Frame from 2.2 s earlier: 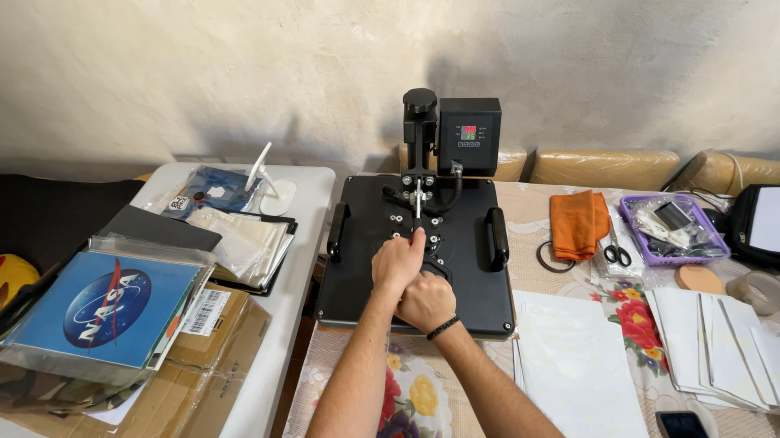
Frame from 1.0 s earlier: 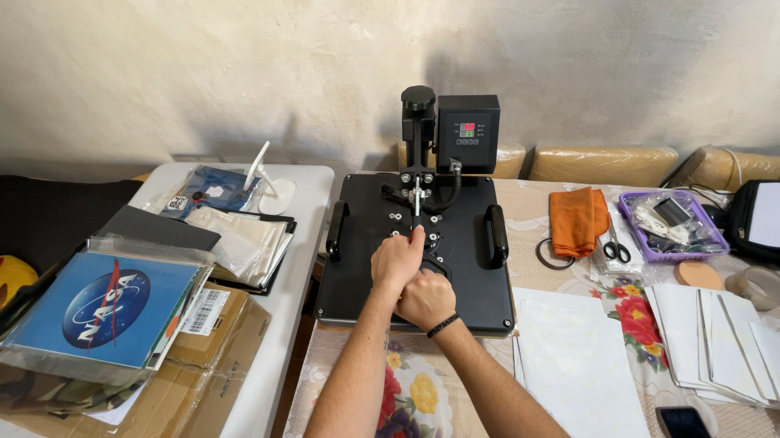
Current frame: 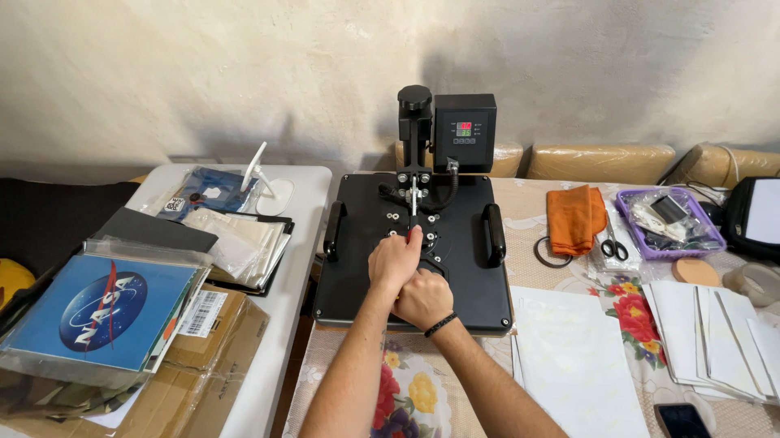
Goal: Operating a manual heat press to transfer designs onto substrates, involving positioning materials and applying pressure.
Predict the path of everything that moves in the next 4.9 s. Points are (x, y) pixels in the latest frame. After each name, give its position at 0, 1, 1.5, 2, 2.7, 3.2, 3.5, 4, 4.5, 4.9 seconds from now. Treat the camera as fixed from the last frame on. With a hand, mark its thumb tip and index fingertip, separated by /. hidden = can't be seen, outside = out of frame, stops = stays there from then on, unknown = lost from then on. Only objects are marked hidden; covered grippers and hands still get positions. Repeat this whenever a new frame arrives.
left hand: (422, 230)/(415, 260) (425, 231)/(412, 255) (422, 234)/(412, 253) (349, 236)/(334, 229) (344, 219)/(336, 216) (338, 224)/(333, 220) stops
right hand: (389, 291)/(407, 295) (387, 292)/(405, 296) (397, 288)/(404, 298) (376, 292)/(407, 297) (372, 285)/(406, 294) stops

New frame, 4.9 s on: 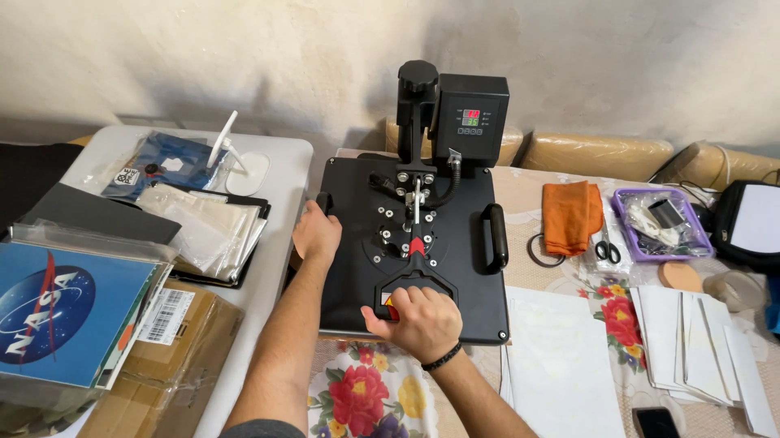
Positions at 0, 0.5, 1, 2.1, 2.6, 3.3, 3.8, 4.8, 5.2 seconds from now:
heat press lever with red grip: (416, 280) (420, 278) (422, 273) (424, 261) (429, 168) (427, 85) (425, 81) (526, 63) (526, 63)
black heat press upper platen: (409, 241) (411, 242) (411, 242) (409, 243) (409, 242) (411, 239) (412, 240) (460, 243) (495, 220)
left hand: (323, 219)/(317, 216) (325, 218)/(317, 215) (326, 218)/(319, 215) (325, 218)/(317, 216) (327, 214)/(317, 211) (328, 213)/(317, 208) (332, 209)/(316, 207) (379, 238)/(372, 235) (477, 242)/(447, 241)
right hand: (364, 305)/(405, 317) (361, 307)/(396, 302) (370, 314)/(391, 290) (389, 293)/(423, 281) (386, 148)/(421, 97) (390, 17)/(408, 43) (377, 19)/(404, 11) (431, 393)/(433, 362) (462, 395)/(458, 384)

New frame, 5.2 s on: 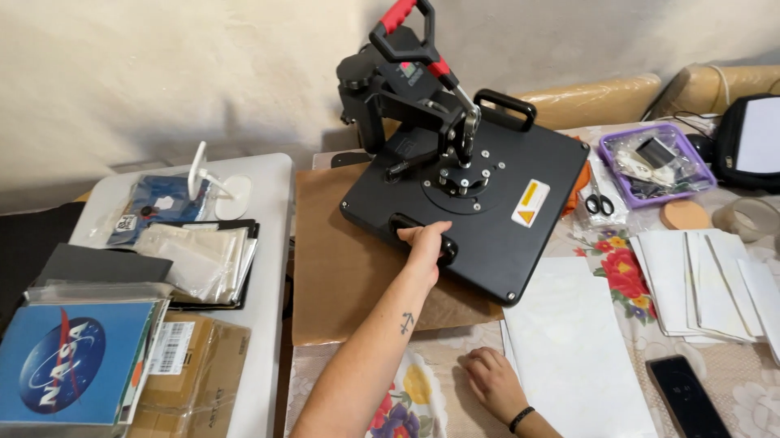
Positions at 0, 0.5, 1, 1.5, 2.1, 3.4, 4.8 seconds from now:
black heat press upper platen: (467, 195) (477, 151) (477, 146) (473, 156) stops
brown Teflon sheet: (366, 265) (366, 265) (366, 265) (382, 256) (380, 260) (414, 383) (415, 384)
left hand: (446, 221)/(421, 226) (501, 178)/(465, 197) (503, 187)/(476, 194) (295, 359)/(298, 338) (299, 340)/(301, 336) (190, 303)/(189, 307) (304, 364)/(306, 361)
right hand: (466, 372)/(462, 361) (497, 363)/(497, 360) (500, 344)/(500, 341) (508, 316)/(502, 314) (505, 307)/(506, 307) (629, 253)/(644, 247) (450, 288)/(452, 283)

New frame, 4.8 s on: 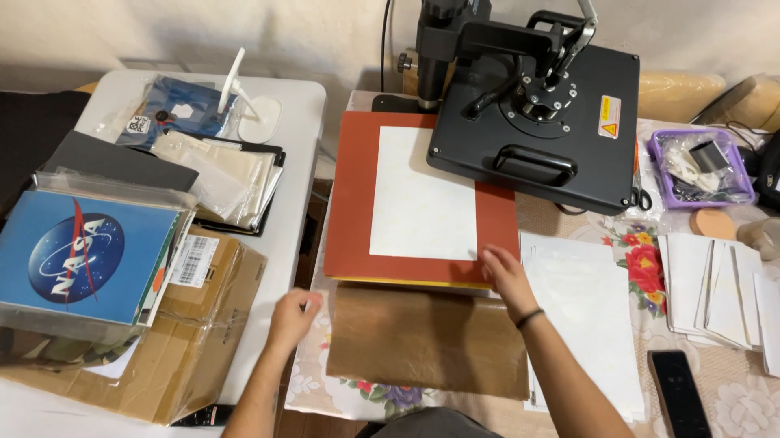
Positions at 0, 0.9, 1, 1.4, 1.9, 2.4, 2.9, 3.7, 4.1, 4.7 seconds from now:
white sheet with faint yellow marks: (423, 195) (357, 175) (345, 171) (293, 175) outside outside outside stops
white sheet with faint printed design: (583, 326) (583, 326) (583, 326) (583, 326) hidden hidden hidden (576, 321) (585, 328) (664, 343)
left hand: (320, 301)/(322, 298) (323, 182)/(328, 193) (324, 182)/(327, 193) (295, 181)/(297, 187) outside outside outside (566, 367)/(543, 331) (571, 369)/(550, 331) (561, 350)/(537, 314)
right hand: (485, 251)/(484, 247) (436, 188)/(433, 201) (424, 187)/(420, 199) (391, 214)/(395, 215) (353, 320)/(353, 323) (314, 358)/(314, 357) (397, 327)/(396, 323) (614, 343)/(622, 333) (611, 341)/(626, 329) (694, 360)/(687, 348)

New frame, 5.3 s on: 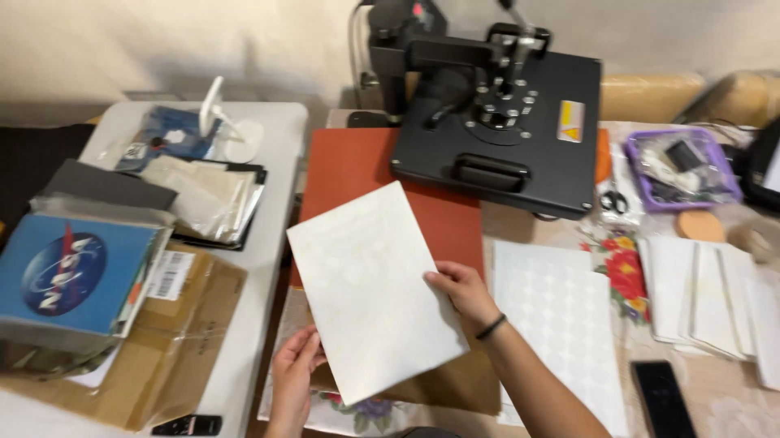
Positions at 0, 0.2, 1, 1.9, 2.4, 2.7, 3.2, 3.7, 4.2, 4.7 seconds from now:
brown Teflon sheet: (445, 380) (445, 380) (445, 380) (398, 353) (397, 358) (398, 370) (400, 323) (388, 302) (375, 297) (371, 298)
white sheet with faint printed design: (375, 290) (325, 266) (387, 211) (394, 199) stops
left hand: (317, 337)/(318, 327) (281, 308)/(280, 299) (339, 214)/(336, 211) (308, 394)/(331, 364) (322, 388)/(335, 363) (316, 370)/(321, 377) (314, 236)/(312, 228) (327, 212)/(326, 210) (321, 209)/(325, 208) (321, 207)/(307, 216)
right hand: (426, 276)/(421, 270) (371, 245)/(376, 240) (432, 220)/(441, 210) (468, 414)/(461, 381) (480, 395)/(481, 369) (520, 365)/(507, 344) (504, 353)/(503, 321) (461, 360)/(491, 338) (459, 347)/(482, 332) (441, 416)/(451, 403)

